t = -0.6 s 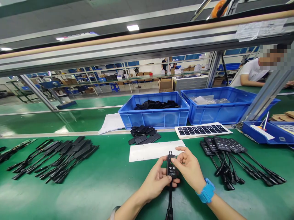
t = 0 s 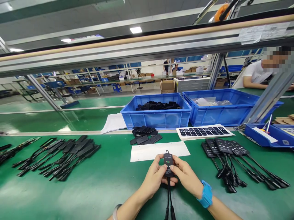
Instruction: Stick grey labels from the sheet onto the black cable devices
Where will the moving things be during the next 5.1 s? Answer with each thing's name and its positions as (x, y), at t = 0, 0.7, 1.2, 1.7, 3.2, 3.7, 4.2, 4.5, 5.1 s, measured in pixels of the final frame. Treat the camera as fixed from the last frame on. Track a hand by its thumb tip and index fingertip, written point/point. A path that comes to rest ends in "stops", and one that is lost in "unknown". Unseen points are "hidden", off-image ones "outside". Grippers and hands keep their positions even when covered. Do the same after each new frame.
black cable device: (169, 165) (170, 164) (172, 155) hidden hidden hidden hidden hidden hidden
white sheet of grey labels: (205, 131) (205, 131) (205, 131) (205, 131) (204, 132) (204, 132) (175, 151) (168, 152) (160, 163)
left hand: (169, 163)/(168, 158) (174, 178)/(171, 157) (172, 179)/(167, 150) (170, 179)/(172, 164) (172, 177)/(177, 177) (168, 165)/(171, 162) (157, 158)/(156, 148) (164, 166)/(160, 152) (166, 169)/(165, 172)
right hand: (170, 165)/(163, 157) (172, 164)/(166, 152) (173, 162)/(173, 143) (196, 146)/(192, 139) (181, 127)/(182, 128) (181, 133)/(180, 135) (167, 160)/(169, 166) (175, 150)/(169, 152) (172, 170)/(171, 172)

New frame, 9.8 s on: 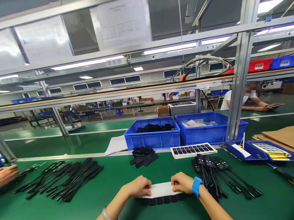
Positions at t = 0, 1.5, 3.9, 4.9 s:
white sheet of grey labels: (161, 190) (158, 171) stops
bunch of black cable devices: (83, 175) (83, 175) (99, 192) (102, 185)
grey label: hidden hidden (180, 163) (168, 179)
left hand: (149, 197)/(149, 196) (137, 178)/(141, 169) (108, 181)/(100, 178) (168, 190)/(167, 178)
right hand: (177, 193)/(174, 192) (186, 183)/(180, 168) (184, 161)/(185, 161) (169, 169)/(172, 171)

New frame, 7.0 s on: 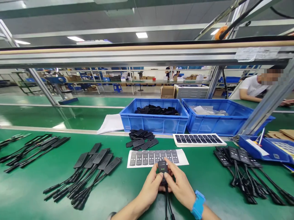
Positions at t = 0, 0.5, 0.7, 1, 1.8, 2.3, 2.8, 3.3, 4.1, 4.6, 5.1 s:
black cable device: hidden hidden hidden hidden (151, 163) (166, 176) (169, 178) (169, 179) (162, 172) (166, 169) hidden
grey label: (175, 156) (175, 156) (179, 162) (186, 149) (172, 163) (169, 175) (169, 177) (170, 178) (162, 171) (166, 169) hidden
left hand: (166, 170)/(166, 164) (165, 185)/(164, 167) (166, 187)/(165, 169) (162, 183)/(163, 164) (157, 167)/(155, 163) (173, 190)/(169, 175) (171, 189)/(171, 178) (174, 188)/(173, 177) (163, 172)/(162, 166) (161, 169)/(163, 161) (162, 184)/(163, 169)
right hand: (166, 176)/(162, 159) (193, 158)/(188, 151) (182, 157)/(180, 157) (192, 149)/(192, 150) (180, 159)/(181, 163) (170, 165)/(174, 168) (168, 168)/(172, 171) (170, 168)/(173, 171) (164, 180)/(162, 161) (166, 177)/(165, 155) (183, 159)/(178, 154)

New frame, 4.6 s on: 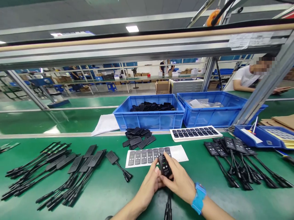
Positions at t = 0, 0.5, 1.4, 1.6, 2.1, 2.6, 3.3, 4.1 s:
black cable device: (112, 157) (112, 157) (119, 153) (145, 156) (165, 173) (167, 175) (167, 174) (161, 167)
grey label: (168, 151) (168, 151) (171, 158) (170, 159) (168, 173) (168, 175) (167, 174) (161, 166)
left hand: (159, 166)/(162, 158) (161, 181)/(162, 165) (122, 157)/(117, 149) (146, 163)/(147, 156) (170, 187)/(166, 170) (169, 186)/(169, 173) (172, 186)/(169, 173) (163, 168)/(162, 163)
right hand: (165, 173)/(163, 151) (181, 153)/(176, 149) (177, 154)/(178, 156) (177, 156)/(177, 159) (168, 162)/(171, 164) (167, 164)/(170, 165) (168, 164)/(170, 162) (164, 174)/(160, 156)

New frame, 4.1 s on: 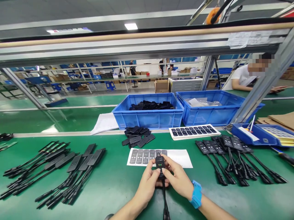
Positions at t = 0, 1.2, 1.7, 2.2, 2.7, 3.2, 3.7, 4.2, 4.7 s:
black cable device: hidden hidden hidden hidden (161, 171) (164, 174) (165, 173) (159, 168) (160, 163)
grey label: (164, 153) (172, 146) (169, 151) (172, 154) (165, 171) (165, 174) (165, 173) (159, 166) (160, 163)
left hand: (162, 166)/(161, 161) (148, 163)/(151, 156) unknown
right hand: (162, 171)/(159, 155) (178, 144)/(177, 147) (174, 147)/(176, 150) (176, 148)/(176, 150) (166, 160)/(166, 162) (164, 163)/(165, 164) (164, 164)/(165, 162) (160, 174)/(155, 161) (162, 170)/(160, 151)

